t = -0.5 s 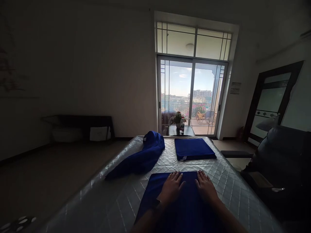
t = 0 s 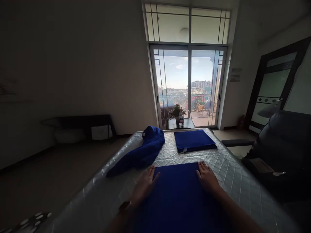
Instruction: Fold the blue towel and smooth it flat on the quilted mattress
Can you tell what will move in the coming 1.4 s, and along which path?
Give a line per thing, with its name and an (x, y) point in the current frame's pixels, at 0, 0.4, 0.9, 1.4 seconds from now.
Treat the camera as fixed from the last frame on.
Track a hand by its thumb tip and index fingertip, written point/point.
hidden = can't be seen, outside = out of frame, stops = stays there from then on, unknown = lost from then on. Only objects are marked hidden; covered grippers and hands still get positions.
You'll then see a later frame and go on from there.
left hand: (160, 174)/(155, 167) (159, 175)/(153, 167) (158, 175)/(153, 167) (203, 181)/(199, 170)
right hand: (197, 171)/(198, 163) (196, 171)/(199, 163) (198, 177)/(201, 168) (201, 179)/(201, 169)

